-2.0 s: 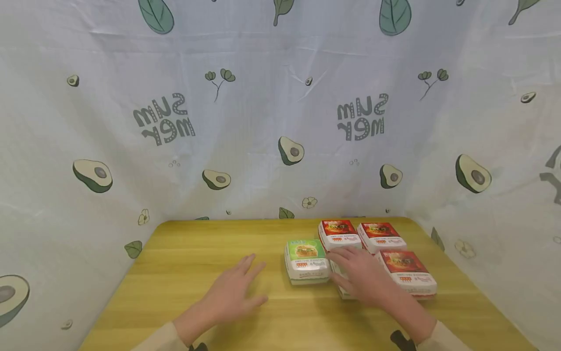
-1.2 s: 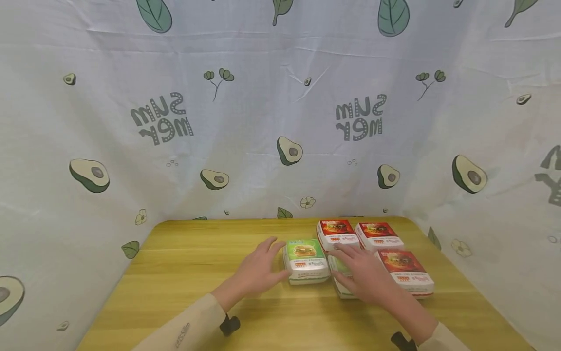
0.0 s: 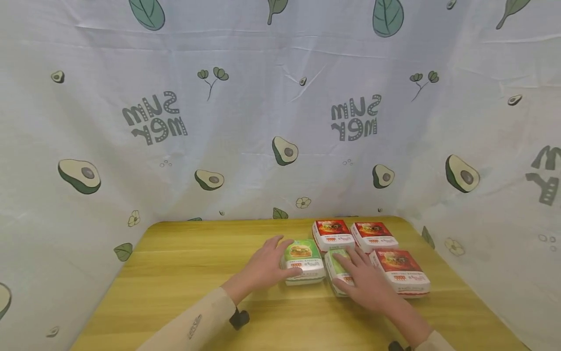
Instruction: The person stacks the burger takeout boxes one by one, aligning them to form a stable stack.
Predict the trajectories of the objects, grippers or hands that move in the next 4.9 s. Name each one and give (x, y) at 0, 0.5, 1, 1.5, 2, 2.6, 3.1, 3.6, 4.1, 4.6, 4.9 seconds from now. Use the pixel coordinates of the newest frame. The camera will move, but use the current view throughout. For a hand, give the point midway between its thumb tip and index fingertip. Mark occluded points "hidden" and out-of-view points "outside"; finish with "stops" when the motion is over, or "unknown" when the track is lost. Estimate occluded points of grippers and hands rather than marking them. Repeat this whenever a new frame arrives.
green and white burger box: (302, 261) (303, 262) (304, 263) (297, 263) (285, 264) (272, 266) (264, 268) stops
left hand: (308, 257) (315, 258) (315, 263) (307, 264) (296, 266) (282, 268) (273, 270) stops

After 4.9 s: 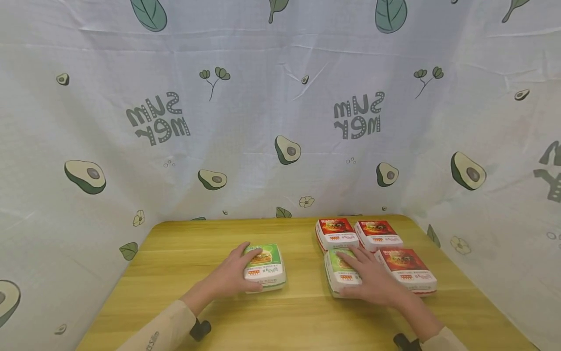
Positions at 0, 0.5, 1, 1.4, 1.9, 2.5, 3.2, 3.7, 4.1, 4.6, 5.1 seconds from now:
green and white burger box: (348, 273) (348, 273) (347, 272) (346, 272) (343, 269) (338, 261) (326, 244) (313, 236) (306, 233) (301, 230) (291, 229)
right hand: (349, 272) (350, 273) (349, 273) (349, 274) (346, 269) (342, 260) (330, 244) (317, 237) (311, 233) (305, 230) (294, 230)

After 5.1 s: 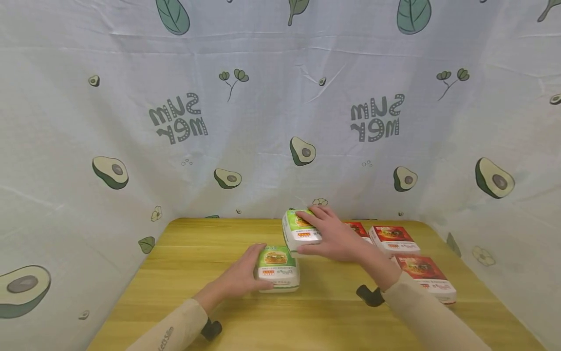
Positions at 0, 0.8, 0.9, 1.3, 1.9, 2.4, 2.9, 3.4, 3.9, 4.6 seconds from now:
green and white burger box: (304, 231) (291, 240) (290, 242) (285, 244) (282, 248) (282, 250) (281, 253) stops
right hand: (307, 232) (293, 238) (291, 239) (287, 244) (283, 247) (282, 250) stops

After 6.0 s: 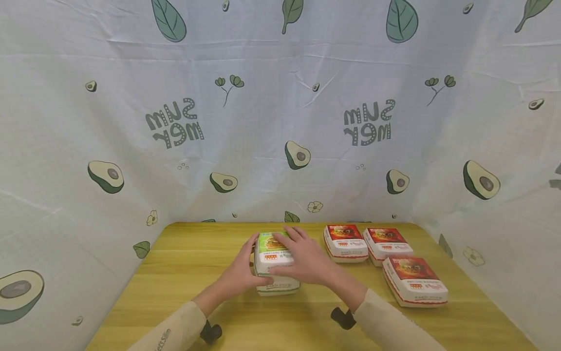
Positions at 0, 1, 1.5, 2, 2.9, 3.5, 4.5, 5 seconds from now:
right hand: (281, 253) (311, 233) (323, 232) (329, 233) (347, 236) (348, 238) stops

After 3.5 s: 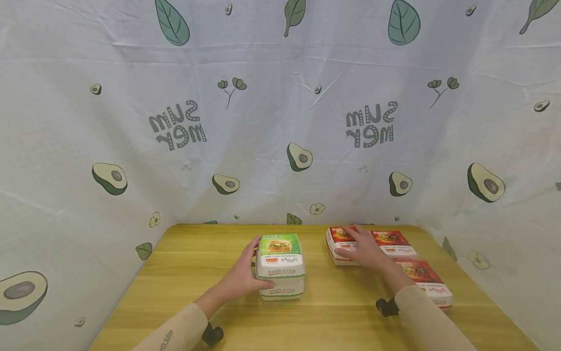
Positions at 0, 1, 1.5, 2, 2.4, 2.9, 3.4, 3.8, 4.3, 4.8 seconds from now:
red and white burger box: (348, 245) (347, 244) (347, 244) (347, 245) (347, 244) (347, 243) (340, 237) (334, 233) (324, 225) (315, 223)

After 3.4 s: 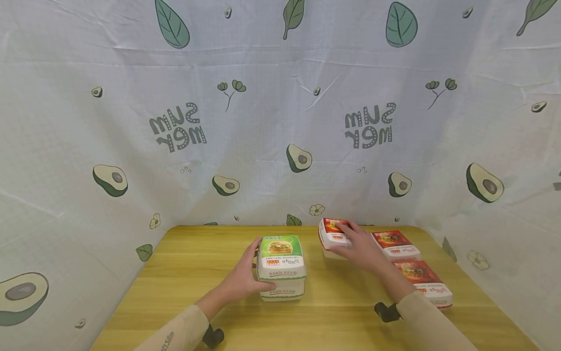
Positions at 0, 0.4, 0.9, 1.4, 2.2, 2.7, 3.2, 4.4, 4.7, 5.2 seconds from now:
red and white burger box: (339, 238) (334, 234) (323, 225) (314, 223) (293, 228) (284, 233) (281, 235) stops
left hand: (277, 262) (278, 262) (277, 262) (277, 262) (277, 262) (278, 262) (278, 261) (278, 261) (272, 250) (276, 241)
right hand: (344, 237) (338, 233) (329, 228) (320, 226) (299, 230) (287, 234) (282, 237) (287, 231) stops

